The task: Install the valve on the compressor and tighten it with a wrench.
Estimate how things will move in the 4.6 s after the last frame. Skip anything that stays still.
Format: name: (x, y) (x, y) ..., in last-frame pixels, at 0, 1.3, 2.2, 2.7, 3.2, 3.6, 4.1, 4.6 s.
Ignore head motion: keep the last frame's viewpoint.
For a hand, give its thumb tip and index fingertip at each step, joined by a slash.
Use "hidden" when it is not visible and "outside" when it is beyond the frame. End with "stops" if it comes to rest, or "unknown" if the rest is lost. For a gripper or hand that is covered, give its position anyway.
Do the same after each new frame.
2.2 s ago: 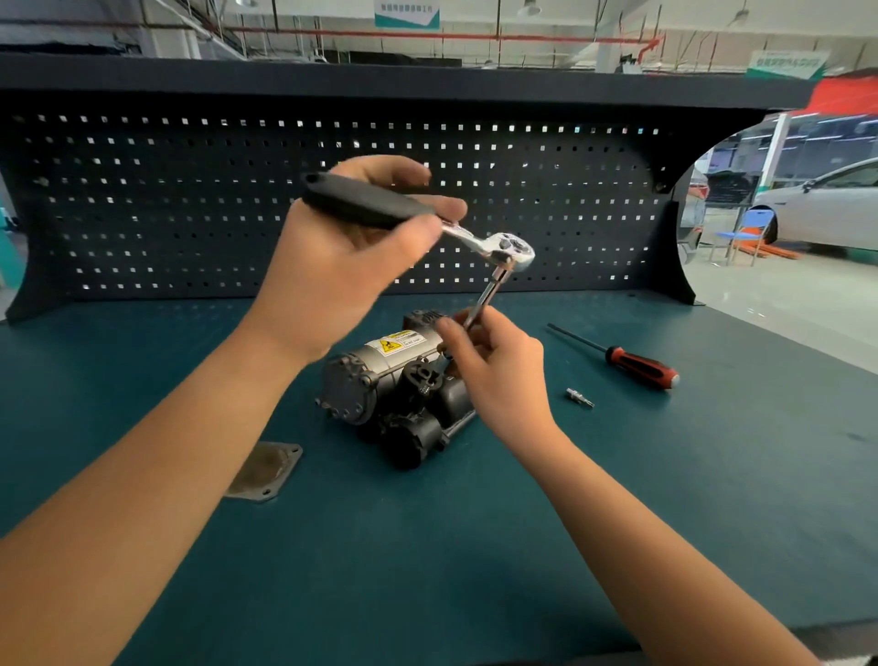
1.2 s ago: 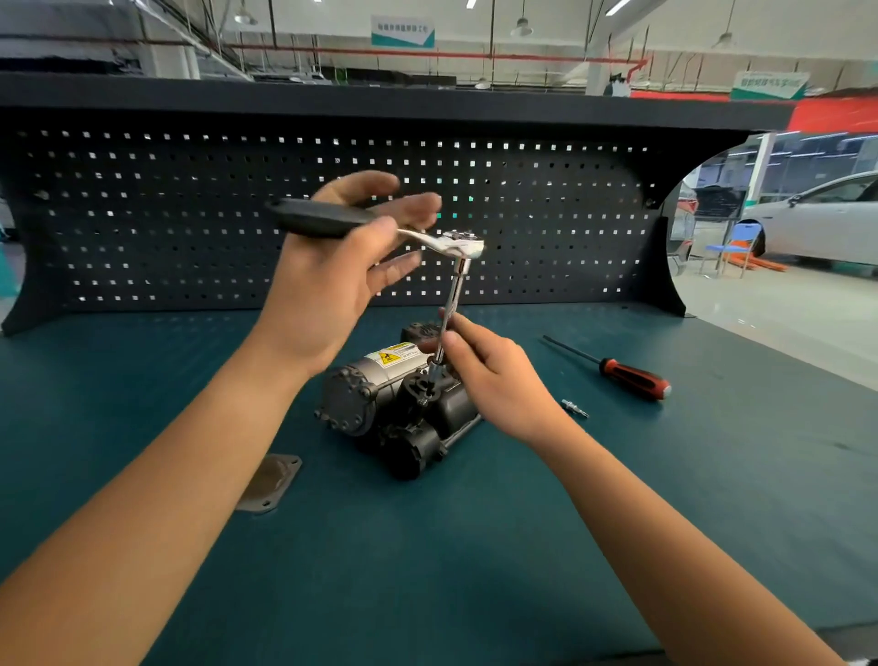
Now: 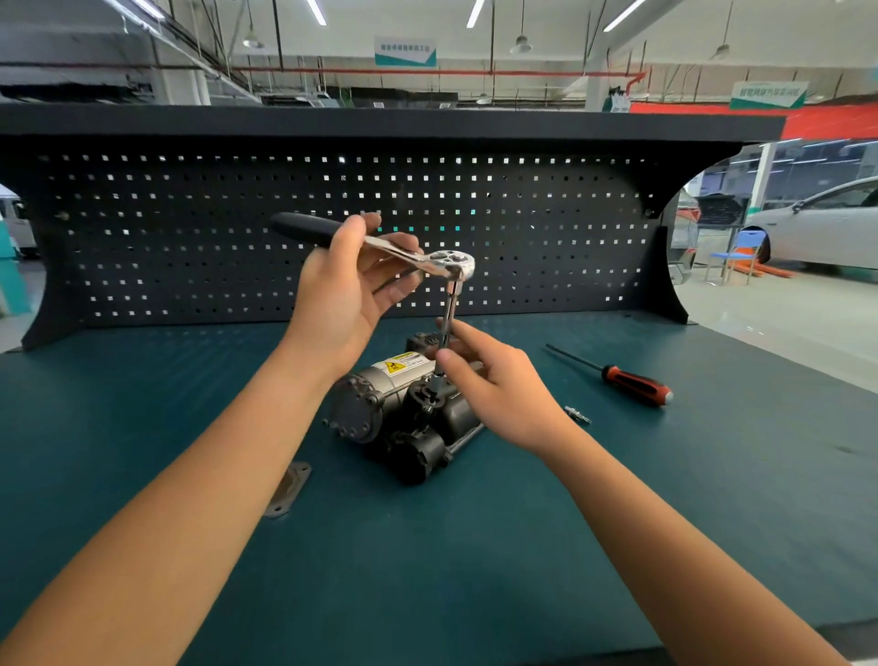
ratchet wrench with black handle and socket extension: (401, 253) (425, 243) (473, 285) (441, 246) (461, 250) (430, 255) (429, 249) (433, 243)
left hand: (357, 219)/(386, 221) (377, 199)/(406, 208) (488, 276)/(471, 258) (412, 202)/(433, 216) (463, 211)/(474, 232) (410, 219)/(402, 232) (355, 187)/(387, 223) (385, 184)/(417, 209)
right hand: (437, 350)/(424, 342) (443, 357)/(430, 333) (434, 370)/(441, 368) (438, 357)/(431, 324) (441, 363)/(426, 353) (443, 356)/(438, 344) (442, 361)/(436, 348) (431, 376)/(425, 355)

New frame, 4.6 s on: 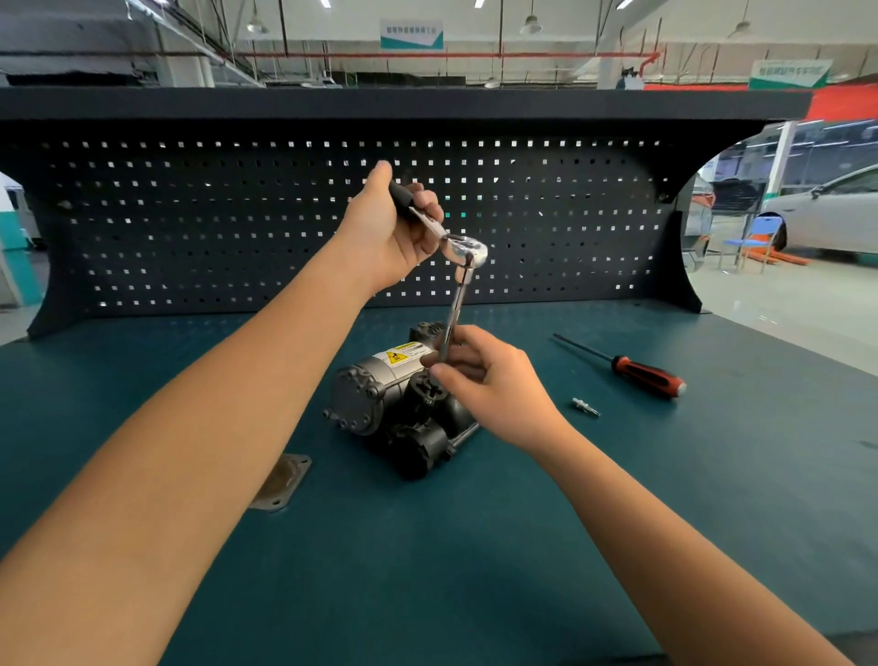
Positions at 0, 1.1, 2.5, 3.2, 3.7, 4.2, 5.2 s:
ratchet wrench with black handle and socket extension: (435, 227) (405, 267) (443, 242) (471, 238) (442, 272) (424, 235) (486, 283)
left hand: (384, 165)/(418, 191) (330, 230)/(350, 262) (350, 174)/(393, 189) (442, 171)/(473, 198) (422, 274)/(434, 257) (325, 177)/(398, 206) (402, 218)/(469, 261)
right hand: (432, 367)/(426, 345) (434, 338)/(422, 344) (450, 355)/(449, 336) (452, 344)/(441, 323) (437, 344)/(434, 342) (442, 367)/(438, 337) (453, 383)/(444, 367)

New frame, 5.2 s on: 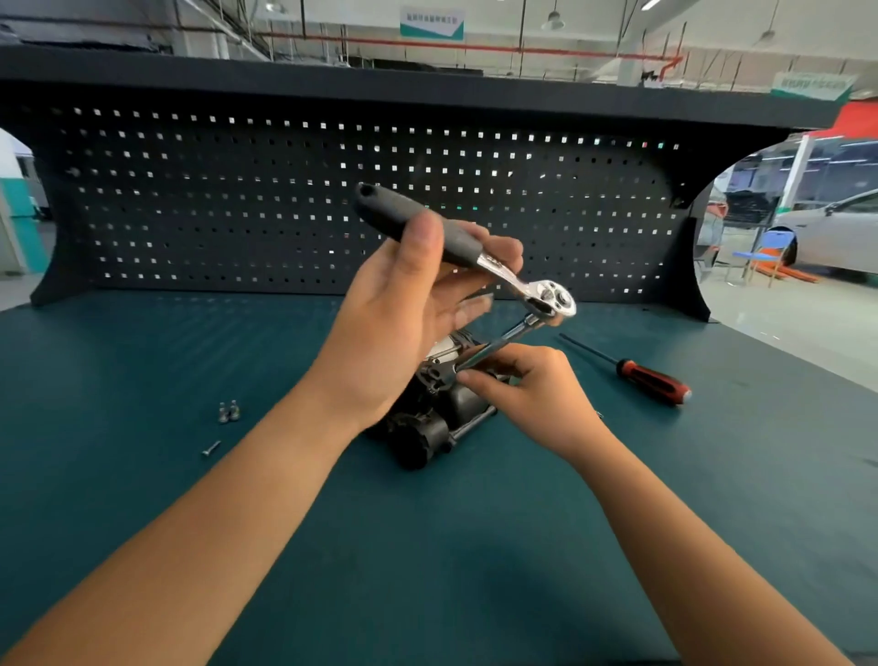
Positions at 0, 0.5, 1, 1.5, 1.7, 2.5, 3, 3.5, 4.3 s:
ratchet wrench with black handle and socket extension: (502, 272) (454, 222) (530, 249) (499, 248) (472, 239) (467, 224) (429, 231) (444, 235) (491, 238)
left hand: (423, 196)/(489, 246) (381, 146)/(441, 189) (515, 167)/(547, 206) (469, 204)/(454, 196) (434, 207)/(419, 209) (433, 153)/(473, 178) (339, 162)/(382, 187) (325, 168)/(403, 201) (446, 148)/(493, 183)
right hand: (459, 374)/(451, 357) (453, 360)/(436, 332) (453, 361)/(450, 330) (451, 334)/(449, 327) (445, 329)/(444, 328) (449, 350)/(431, 332) (450, 351)/(436, 326) (447, 353)/(447, 335) (462, 317)/(451, 329)

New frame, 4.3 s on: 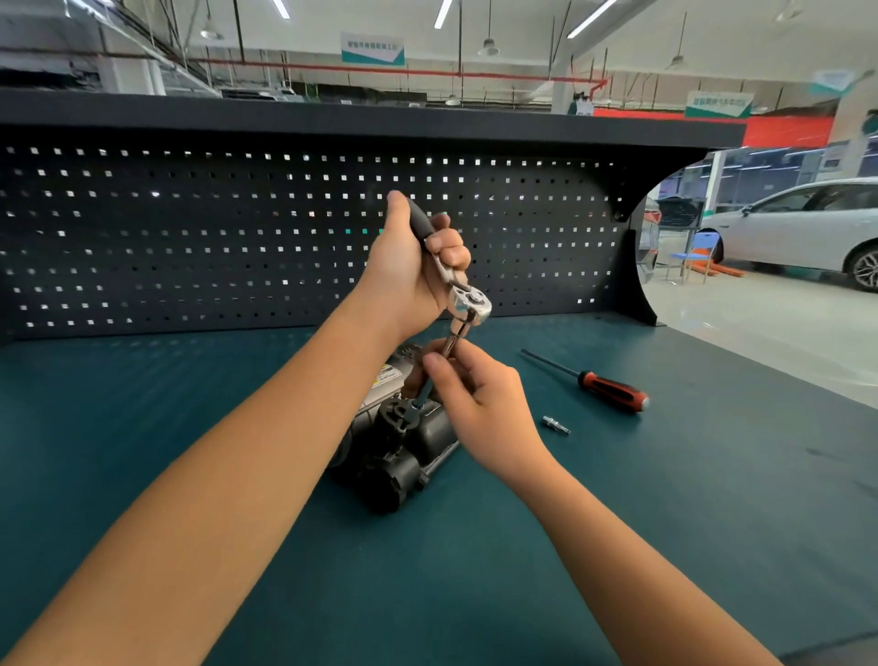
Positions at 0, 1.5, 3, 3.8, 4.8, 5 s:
ratchet wrench with black handle and socket extension: (446, 275) (427, 259) (384, 288) (397, 261) (374, 271) (385, 266)
left hand: (394, 187)/(444, 221) (356, 192)/(418, 220) (309, 286)/(342, 279) (337, 190)/(363, 223) (266, 197)/(317, 237) (302, 190)/(333, 227)
right hand: (424, 356)/(413, 369) (391, 326)/(397, 363) (366, 440)/(387, 387) (374, 446)/(393, 382) stops

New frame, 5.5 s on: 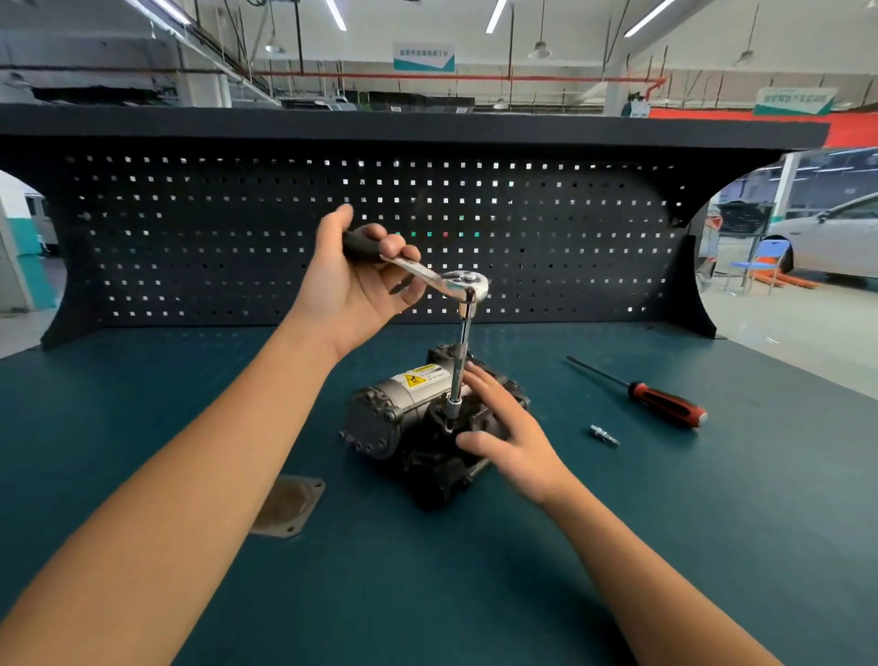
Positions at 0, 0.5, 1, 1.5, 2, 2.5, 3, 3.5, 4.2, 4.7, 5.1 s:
ratchet wrench with black handle and socket extension: (424, 273) (533, 324) (460, 277) (496, 289) (509, 339) (456, 286) (462, 267) (484, 303) (466, 269) (521, 307) (471, 289)
left hand: (363, 204)/(382, 237) (516, 264)/(543, 313) (380, 176)/(423, 229) (448, 179)/(485, 237) (475, 314)/(531, 323) (356, 213)/(448, 268) (386, 190)/(452, 221) (464, 288)/(491, 285) (388, 185)/(445, 234) (509, 273)/(523, 293) (392, 229)/(449, 270)
right hand: (446, 435)/(447, 369) (474, 399)/(465, 398) (458, 405)/(447, 390) (464, 409)/(456, 404) (464, 408)/(472, 413) (458, 405)/(444, 389) (453, 404)/(446, 387) (450, 404)/(450, 381) (461, 404)/(454, 397) (458, 399)/(460, 401) (455, 403)/(447, 400)

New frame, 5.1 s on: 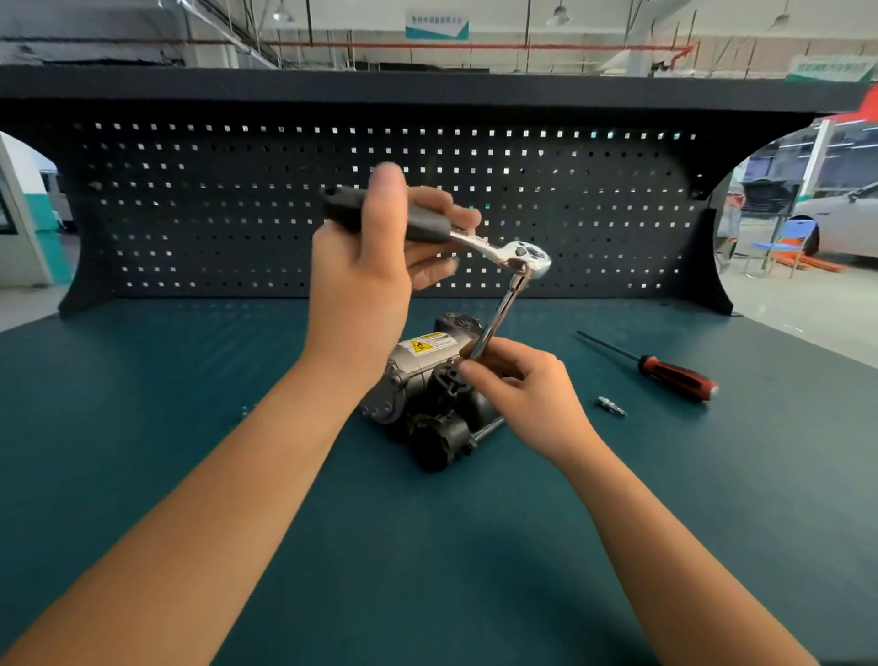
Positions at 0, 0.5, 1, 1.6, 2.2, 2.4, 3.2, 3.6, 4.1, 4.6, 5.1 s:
ratchet wrench with black handle and socket extension: (477, 243) (501, 228) (541, 288) (478, 226) (440, 229) (482, 268) (454, 258) (450, 257) (447, 247) (459, 224) (476, 224)
left hand: (395, 170)/(454, 216) (435, 125)/(468, 176) (510, 240)/(522, 272) (401, 139)/(440, 189) (359, 154)/(404, 197) (414, 208)/(458, 239) (357, 199)/(432, 247) (355, 202)/(431, 242) (354, 184)/(424, 232) (377, 137)/(436, 200) (420, 144)/(461, 196)
right hand: (460, 365)/(452, 362) (464, 370)/(457, 359) (468, 379)/(471, 370) (457, 372)/(449, 360) (443, 370)/(439, 361) (446, 375)/(446, 371) (433, 395)/(438, 372) (421, 409)/(446, 351) (425, 408)/(445, 352) (424, 408)/(435, 354) (427, 411)/(436, 360)

